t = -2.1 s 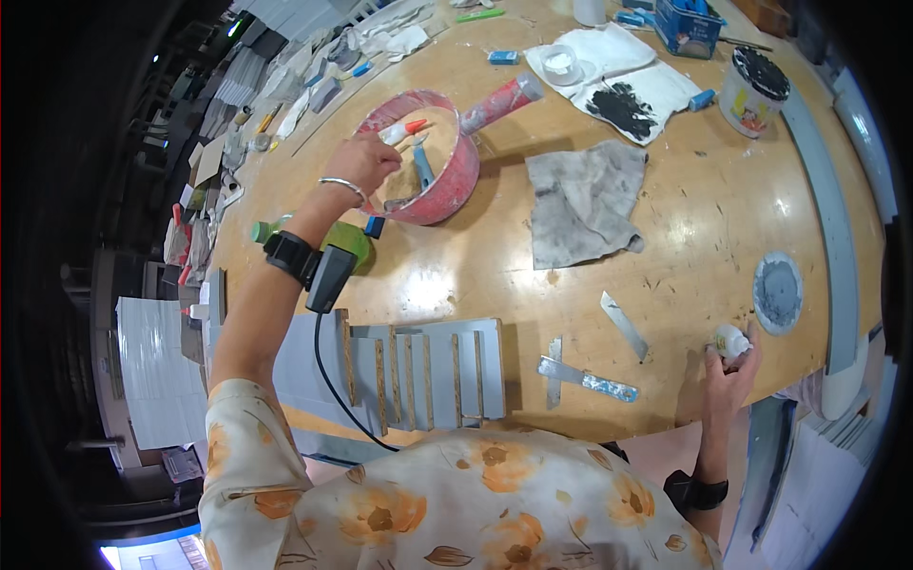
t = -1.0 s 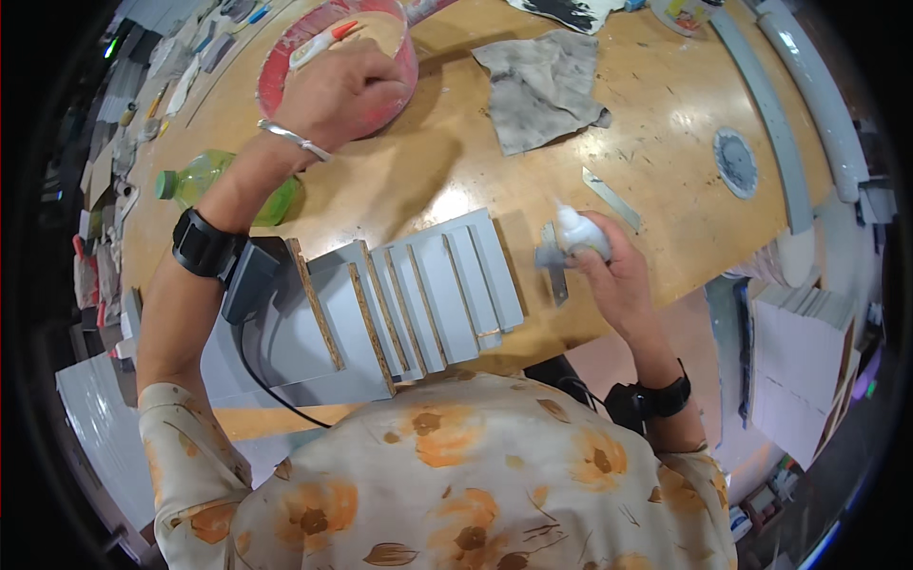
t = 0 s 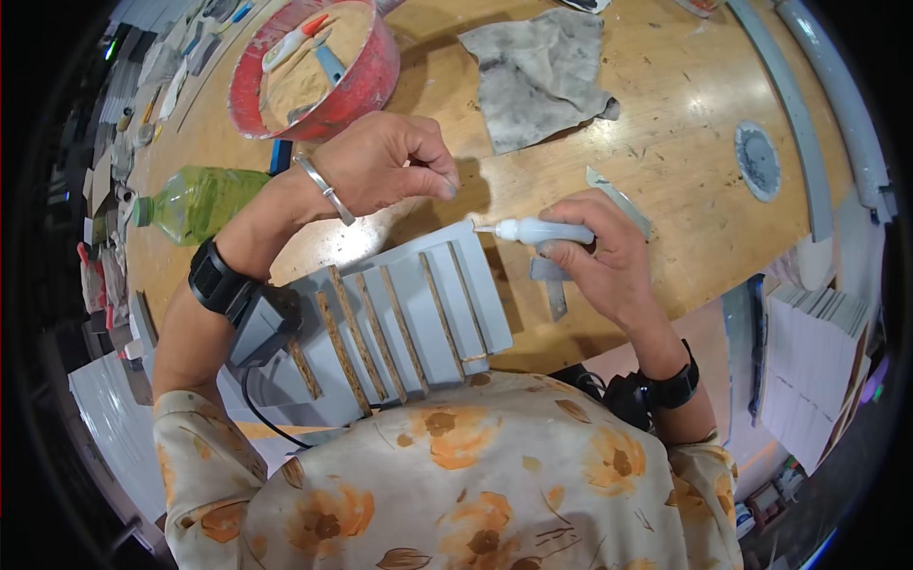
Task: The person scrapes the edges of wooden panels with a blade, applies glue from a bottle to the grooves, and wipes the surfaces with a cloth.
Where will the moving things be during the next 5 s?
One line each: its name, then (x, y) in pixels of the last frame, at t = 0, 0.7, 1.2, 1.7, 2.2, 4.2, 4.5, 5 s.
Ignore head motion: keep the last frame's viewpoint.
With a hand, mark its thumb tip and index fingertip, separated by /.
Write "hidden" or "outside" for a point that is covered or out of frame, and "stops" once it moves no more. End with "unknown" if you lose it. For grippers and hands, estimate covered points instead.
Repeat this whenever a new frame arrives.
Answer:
right hand: (545, 246)/(546, 218) (549, 243)/(545, 216) (544, 245)/(542, 217) (547, 244)/(545, 216) (547, 244)/(544, 216) (544, 243)/(544, 216) (544, 243)/(543, 216) (562, 238)/(561, 212)

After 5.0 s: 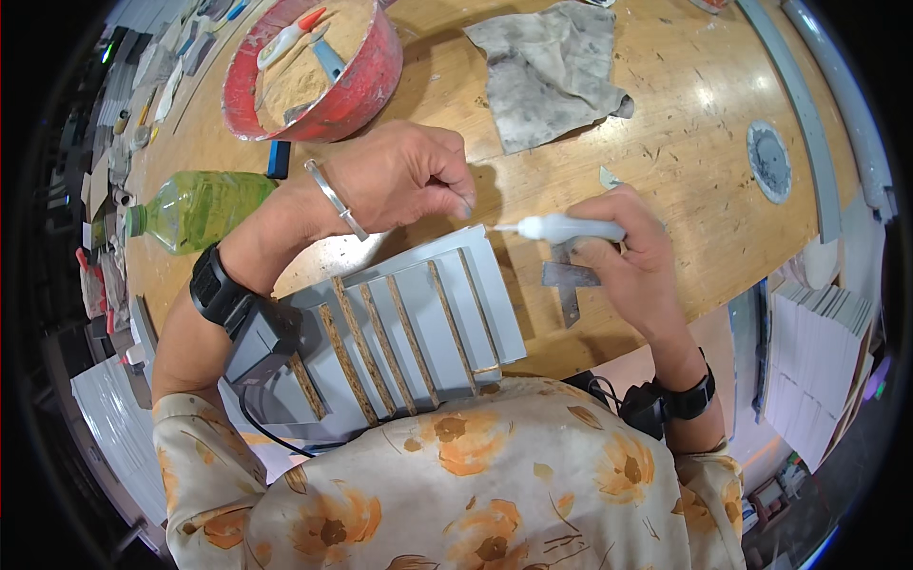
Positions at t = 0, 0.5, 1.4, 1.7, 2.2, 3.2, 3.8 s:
small white glue bottle: (569, 229) (630, 218) (676, 227) (679, 226) (677, 225) (665, 232) (555, 236)
left hand: (462, 219)/(461, 204) (473, 242)/(485, 235) (466, 237)/(495, 221) (470, 235)/(473, 221) (476, 239)/(467, 231) (470, 222)/(489, 193) (422, 145)/(453, 126)
right hand: (577, 243)/(577, 216) (636, 234)/(638, 209) (685, 232)/(679, 215) (689, 232)/(683, 213) (684, 231)/(680, 214) (668, 237)/(668, 218) (555, 247)/(564, 220)

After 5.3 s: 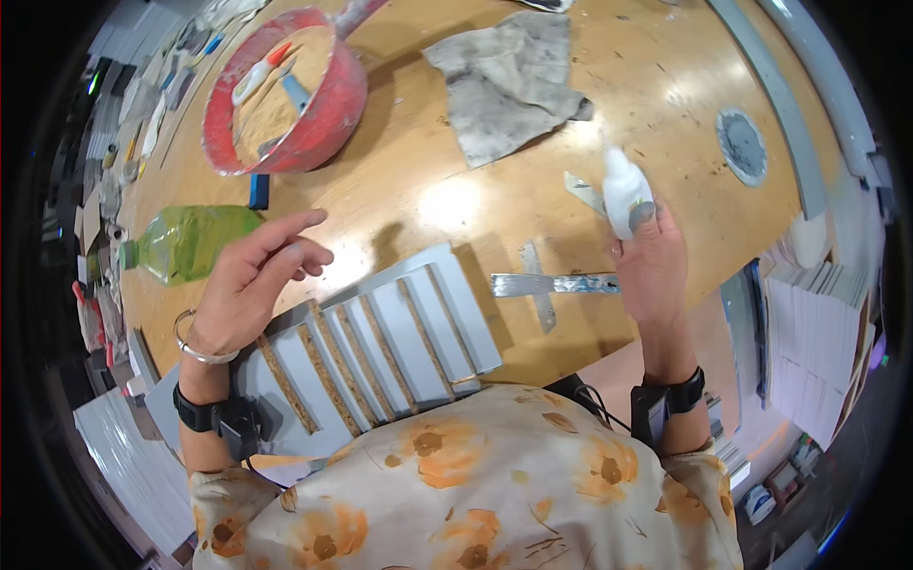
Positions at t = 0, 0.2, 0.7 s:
small white glue bottle: (626, 195) (688, 202) (696, 184)
left hand: (303, 250)/(324, 215) (290, 249)/(305, 213) (308, 253)/(311, 215)
right hand: (631, 202)/(619, 196) (661, 195)/(662, 190) (698, 214)/(727, 200)

